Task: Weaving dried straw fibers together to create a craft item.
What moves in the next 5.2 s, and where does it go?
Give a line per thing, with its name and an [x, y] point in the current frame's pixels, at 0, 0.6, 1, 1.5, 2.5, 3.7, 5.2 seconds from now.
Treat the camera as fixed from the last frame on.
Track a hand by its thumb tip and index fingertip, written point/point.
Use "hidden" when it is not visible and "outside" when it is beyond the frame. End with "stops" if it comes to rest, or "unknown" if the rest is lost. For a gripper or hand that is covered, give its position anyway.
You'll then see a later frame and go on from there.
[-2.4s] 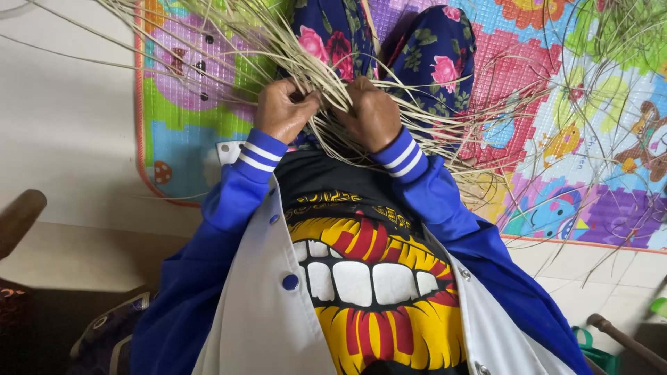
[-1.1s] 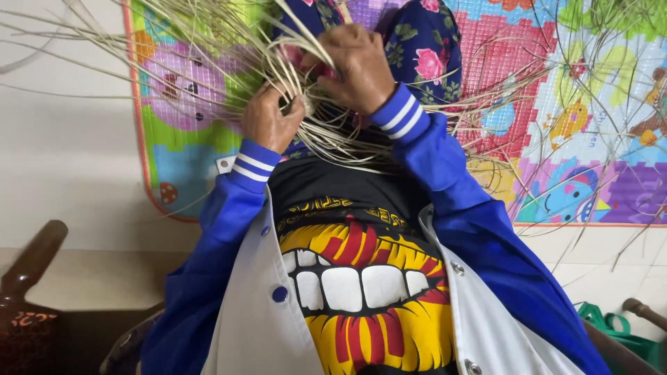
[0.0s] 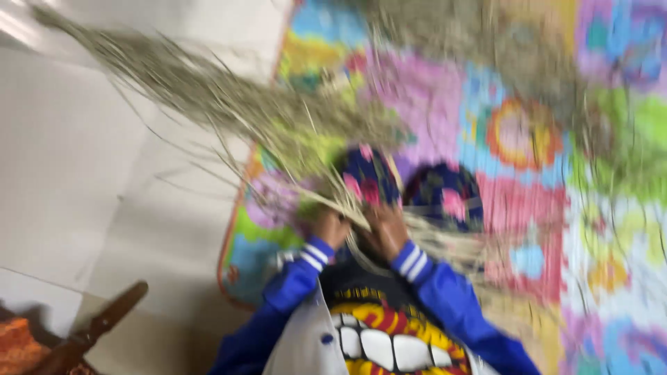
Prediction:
woven straw piece with long loose strands: [354, 217] [362, 218] [366, 217] [367, 226] [369, 250] [358, 255] [355, 248]
left hand: [353, 227]/[351, 224] [346, 216]/[349, 216] [361, 213]/[357, 214] [359, 225]/[353, 223] [365, 246]/[357, 250] [348, 249]/[340, 257] [358, 252]/[349, 254]
right hand: [361, 238]/[361, 224] [561, 242]/[535, 232] [645, 233]/outside [349, 266]/[367, 234] [362, 279]/[375, 251] [367, 281]/[368, 280] [361, 278]/[358, 258]

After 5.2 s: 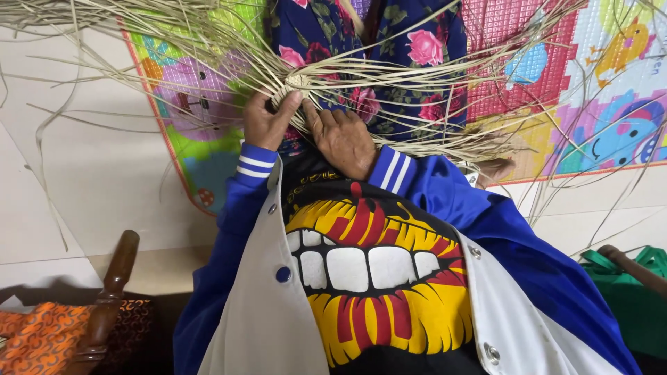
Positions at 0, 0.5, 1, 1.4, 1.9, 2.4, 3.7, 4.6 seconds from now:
woven straw piece with long loose strands: [297, 85] [297, 77] [302, 85] [300, 83] [301, 84] [299, 86] [284, 88] [286, 93]
left hand: [303, 91]/[294, 96] [294, 74]/[282, 76] outside/[133, 14] [280, 104]/[274, 84] [295, 84]/[291, 89] [285, 85]/[271, 89] [289, 88]/[285, 86] [282, 85]/[274, 88]
right hand: [320, 122]/[307, 98] [323, 114]/[303, 87] [338, 116]/[314, 92] [338, 108]/[318, 84] [333, 111]/[319, 94] [324, 116]/[312, 84] [287, 108]/[277, 94] [350, 114]/[345, 105]

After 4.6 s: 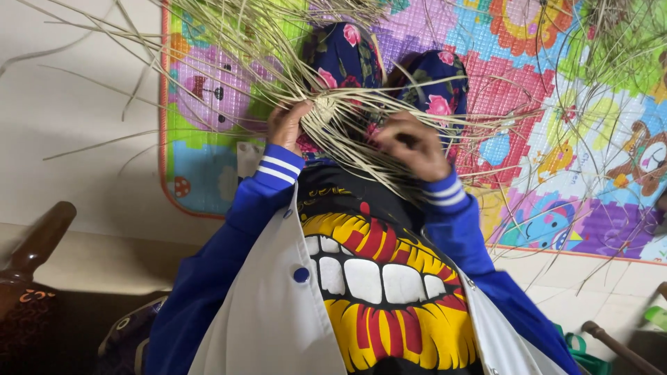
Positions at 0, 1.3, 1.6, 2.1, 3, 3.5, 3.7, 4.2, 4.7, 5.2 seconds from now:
left hand: [314, 102]/[304, 102] [324, 113]/[315, 102] [327, 113]/[304, 96] [324, 103]/[309, 92] [326, 116]/[326, 109] [192, 86]/[213, 87] outside [293, 112]/[282, 110] [310, 118]/[306, 129] [312, 130]/[315, 121]
right hand: [381, 142]/[379, 134] [332, 111]/[325, 106] [330, 114]/[330, 109] [332, 113]/[332, 107] [332, 115]/[334, 111] [334, 115]/[334, 113] [330, 115]/[330, 111] [334, 119]/[328, 104] [332, 148]/[338, 138] [325, 113]/[323, 97]

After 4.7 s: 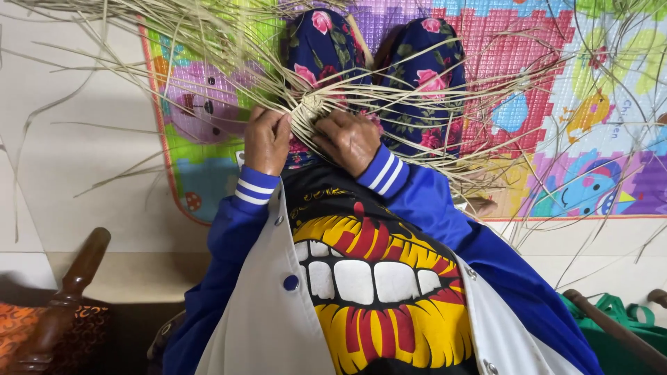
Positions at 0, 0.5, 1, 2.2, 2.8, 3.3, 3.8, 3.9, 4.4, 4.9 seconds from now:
left hand: [286, 111]/[286, 123] [289, 123]/[291, 113] [290, 122]/[287, 123] [291, 124]/[295, 122] [299, 121]/[299, 120] [301, 123]/[294, 116] [299, 117]/[297, 116] stops
right hand: [315, 138]/[319, 127] [302, 103]/[296, 87] [303, 108]/[308, 105] [295, 136]/[300, 138] [313, 131]/[318, 125] [266, 119]/[281, 119] [299, 123]/[307, 119] [299, 126]/[308, 121] [312, 125]/[319, 118] [315, 129]/[331, 126]

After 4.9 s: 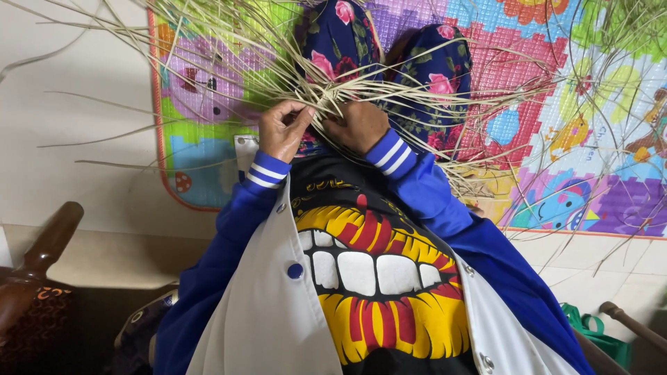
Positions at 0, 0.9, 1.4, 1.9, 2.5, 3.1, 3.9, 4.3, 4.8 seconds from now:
right hand: [325, 125]/[340, 125] [317, 117]/[322, 107] [321, 120]/[323, 118] [324, 84]/[317, 68] [314, 110]/[314, 105] [328, 101]/[333, 97] [321, 112]/[332, 118] [323, 87]/[331, 82] [324, 118]/[335, 124]

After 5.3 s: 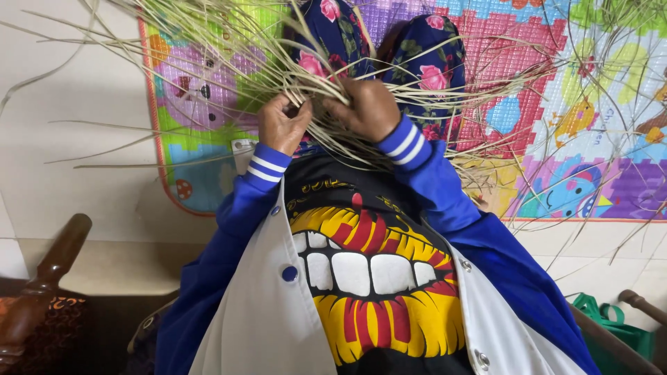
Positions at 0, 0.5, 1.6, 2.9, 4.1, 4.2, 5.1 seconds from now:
woven straw piece with long loose strands: [315, 101] [316, 100] [321, 112] [325, 117] [322, 118] [321, 118] [318, 112]
left hand: [313, 100]/[309, 104] [319, 103]/[320, 102] [261, 43]/[255, 43] [315, 134]/[308, 136] [302, 130]/[310, 116] [296, 122]/[290, 109] [306, 108]/[299, 115]
right hand: [327, 107]/[341, 100] [320, 101]/[333, 97] [366, 163]/[374, 152] [370, 122]/[366, 107] [329, 111]/[324, 106] [329, 109]/[324, 105] [326, 109]/[330, 97]

